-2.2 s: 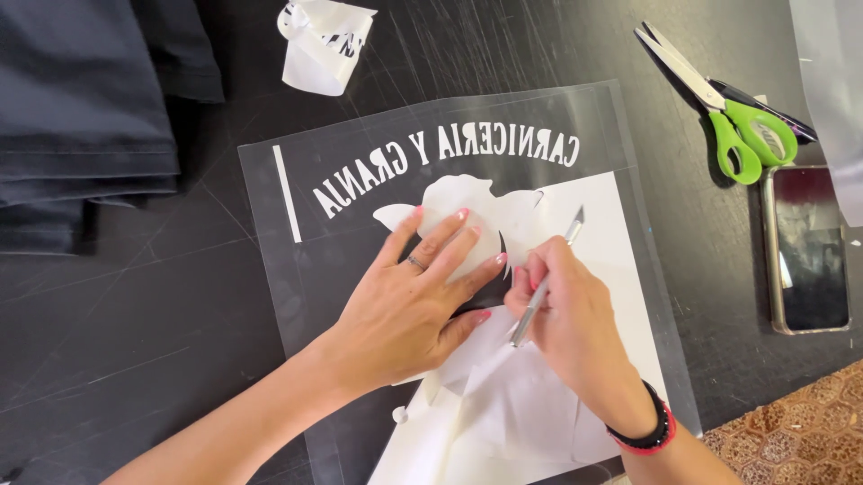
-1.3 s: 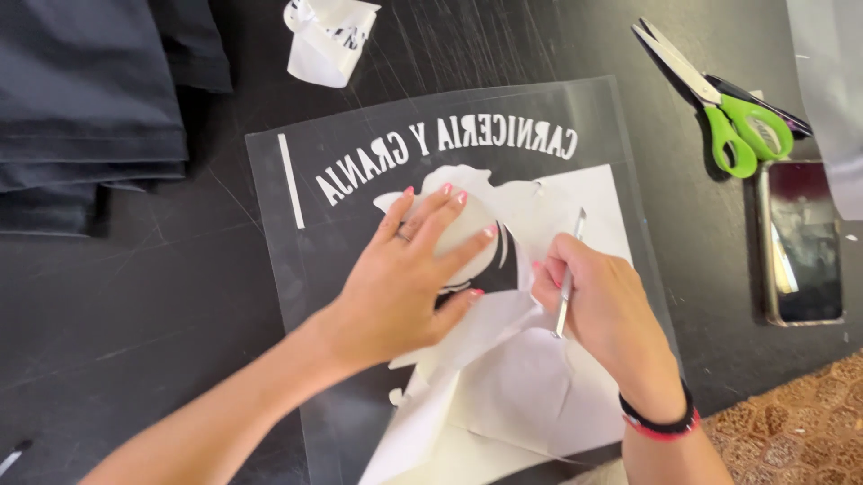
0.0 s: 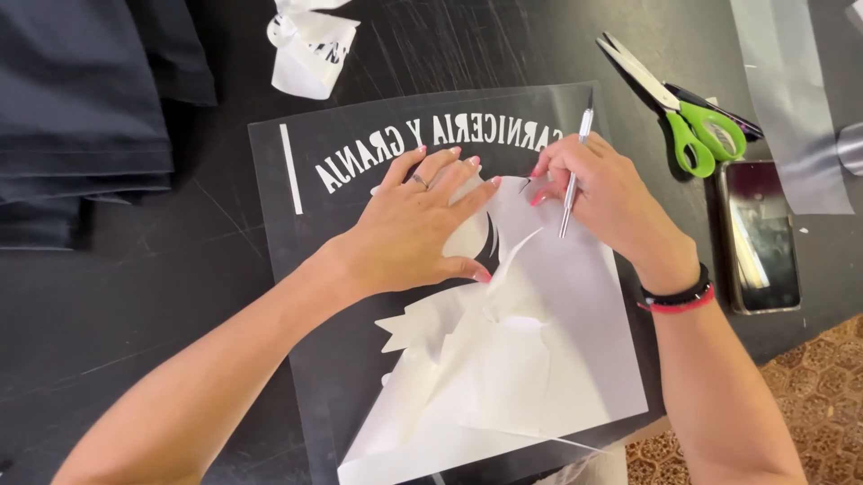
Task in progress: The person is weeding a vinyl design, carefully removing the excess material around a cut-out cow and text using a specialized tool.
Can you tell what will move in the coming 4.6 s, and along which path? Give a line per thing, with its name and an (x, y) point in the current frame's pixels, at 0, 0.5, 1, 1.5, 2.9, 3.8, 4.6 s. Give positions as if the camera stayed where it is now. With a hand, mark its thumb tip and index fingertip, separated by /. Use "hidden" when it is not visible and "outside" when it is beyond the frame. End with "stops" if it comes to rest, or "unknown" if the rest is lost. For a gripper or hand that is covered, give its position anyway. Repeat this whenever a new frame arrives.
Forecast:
silver craft knife: (577, 164) (567, 187) (534, 191) (530, 199) (609, 243) (626, 301) (636, 218)
white excess vinyl: (506, 344) (509, 347) (511, 354) (519, 351) (517, 358) (507, 377) (505, 372)
left hand: (491, 276)/(497, 181) (488, 271)/(506, 184) (493, 273)/(496, 178) (497, 276)/(496, 178) (498, 285)/(510, 194) (493, 286)/(509, 204) (536, 266)/(578, 204)
right hand: (552, 189)/(573, 188) (601, 200)/(558, 209) (555, 191)/(529, 206) (522, 200)/(521, 210) (595, 233)/(579, 278) (610, 288)/(588, 308) (602, 216)/(590, 236)

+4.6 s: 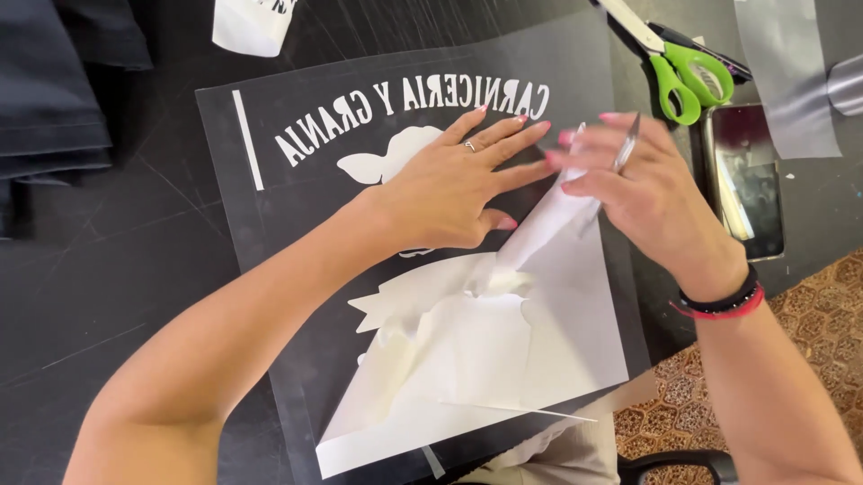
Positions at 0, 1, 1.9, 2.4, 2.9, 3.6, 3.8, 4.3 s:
silver craft knife: (615, 170) (638, 420) (633, 483) (626, 484) (632, 470) (632, 288) stops
white excess vinyl: (485, 337) (483, 367) (474, 382) (476, 388) (485, 394) (498, 396) (493, 394) (468, 374)
left hand: (515, 228)/(555, 159) (513, 211)/(547, 166) (495, 204)/(529, 159) (445, 171)/(494, 123) (514, 428)/(586, 333) (588, 328)/(555, 353) (573, 347)/(541, 366) (551, 353)/(519, 382)
right hand: (580, 170)/(568, 192) (598, 398)/(596, 392) (577, 471)/(578, 449) (601, 453)/(578, 444) outside/(568, 427) (597, 267)/(587, 252) stops

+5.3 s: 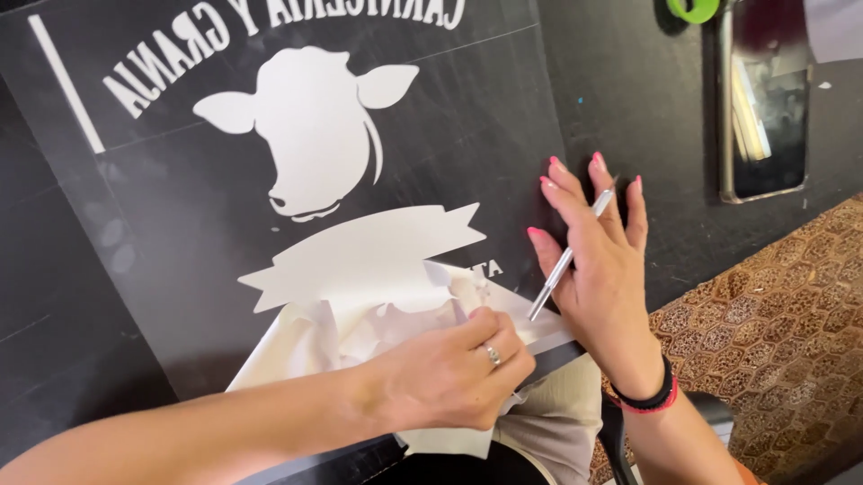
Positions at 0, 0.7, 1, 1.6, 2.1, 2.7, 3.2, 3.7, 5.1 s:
silver craft knife: (573, 251) (568, 254) (566, 255) (568, 256) (573, 253) (573, 249) (782, 317) (568, 354) (580, 314)
white excess vinyl: (398, 344) (394, 346) (384, 346) (377, 344) (368, 334) (365, 336) (369, 342) stops
left hand: (511, 352)/(506, 344) (464, 353)/(448, 361) (485, 355)/(478, 353) (477, 372)/(442, 389) (462, 375)/(433, 394) (457, 383)/(425, 413) (444, 367)/(423, 378) (433, 286)/(450, 290) (446, 288)/(452, 307)
right hand: (538, 226)/(548, 184) (538, 226)/(543, 191) (538, 226)/(541, 188) (537, 228)/(538, 192) (538, 228)/(540, 190) (539, 226)/(540, 189) (778, 349)/(721, 244) (522, 327)/(524, 326) (534, 297)/(530, 292)

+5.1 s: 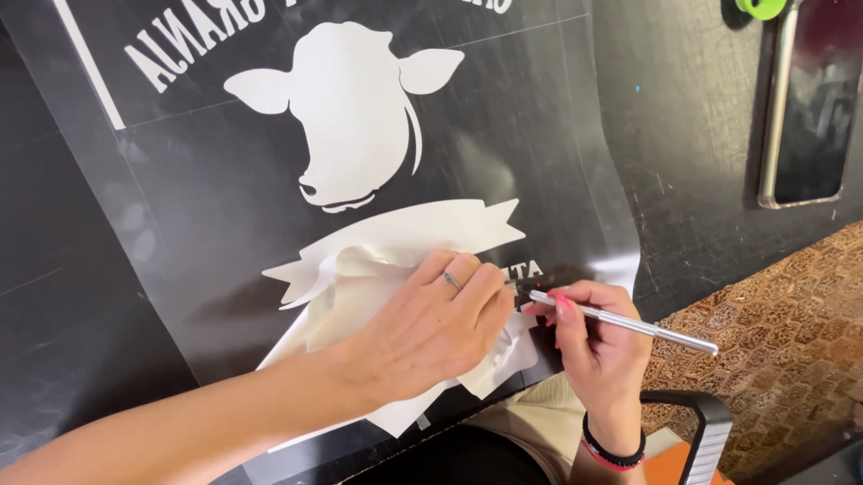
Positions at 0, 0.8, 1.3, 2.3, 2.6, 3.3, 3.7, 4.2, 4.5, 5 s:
silver craft knife: (614, 319) (745, 320) (619, 253) (609, 247) (609, 243) (623, 239) (604, 236) (579, 255) (575, 258) (583, 273)
left hand: (485, 284)/(488, 304) (478, 258)/(466, 285) (458, 247)/(466, 282) (396, 286)/(430, 290) (395, 288)/(424, 303) (511, 294)/(498, 324) (501, 311)/(491, 328) (521, 319)/(505, 315) (533, 316)/(494, 318) (544, 317)/(499, 314)
right hand: (566, 298)/(561, 293) (708, 293)/(680, 293) (574, 252)/(553, 252) (561, 247)/(548, 248) (559, 244)/(547, 247) (579, 243)/(559, 243) (576, 266)/(545, 274) (565, 284)/(536, 294) (561, 286)/(533, 295) (572, 304)/(543, 322)

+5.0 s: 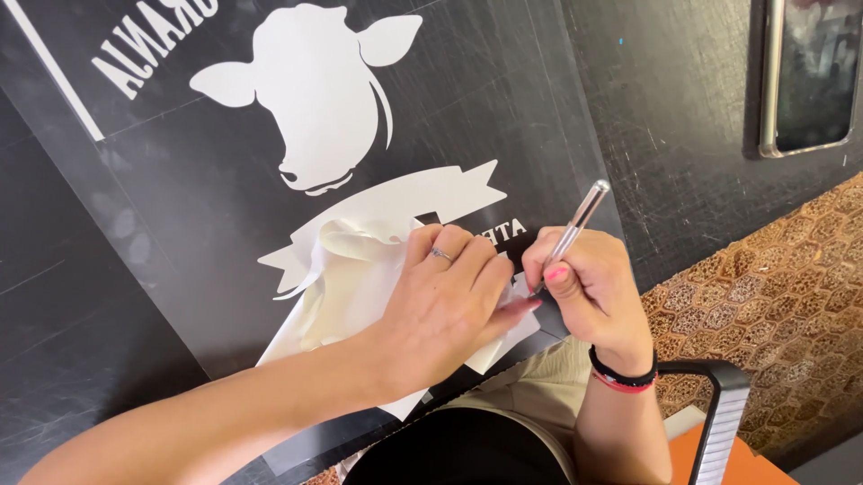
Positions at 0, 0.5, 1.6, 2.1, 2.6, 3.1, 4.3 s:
silver craft knife: (569, 237) (578, 229) (579, 249) (694, 190) (654, 185) (644, 191) (646, 186)
left hand: (537, 288)/(490, 287) (523, 275)/(487, 291) (529, 296)/(503, 298) (485, 289)/(480, 318) (517, 343)/(480, 331) (510, 324)/(498, 335) (426, 362)/(427, 385)
right hand: (556, 268)/(535, 292) (554, 252)/(526, 263) (558, 273)/(527, 294) (671, 200)/(619, 215) (619, 199)/(577, 208) (612, 203)/(573, 209) (614, 194)/(575, 206)

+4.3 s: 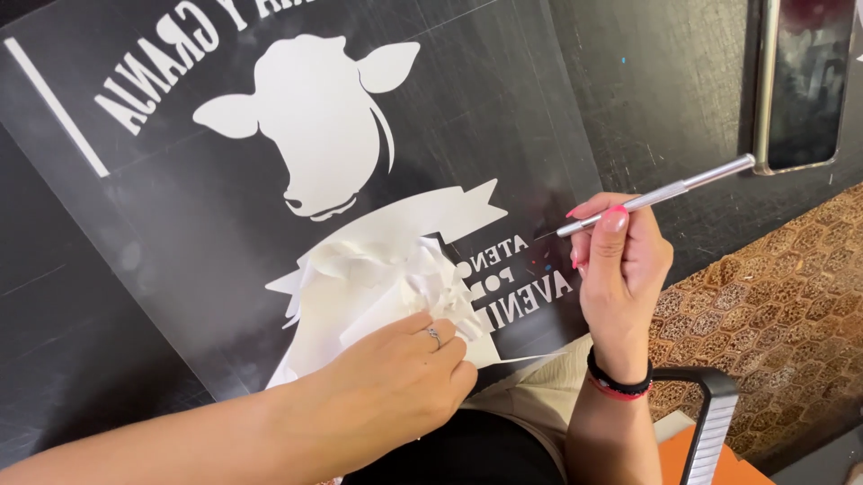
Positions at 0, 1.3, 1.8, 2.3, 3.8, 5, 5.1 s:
silver craft knife: (645, 201) (543, 344) (530, 329) (535, 332) (534, 338) (518, 332) (519, 332)
left hand: (426, 369)/(427, 393) (378, 289)/(435, 281) (398, 250)/(425, 273) (390, 259)/(417, 272) (364, 287)/(396, 288) (329, 323)/(368, 303) (324, 324)/(362, 308)
right hand: (615, 208)/(575, 218) (517, 311)/(517, 304) (499, 301)/(495, 291) (503, 298)/(497, 291) (512, 301)/(508, 297) (485, 303)/(492, 311) (485, 303)/(489, 309)

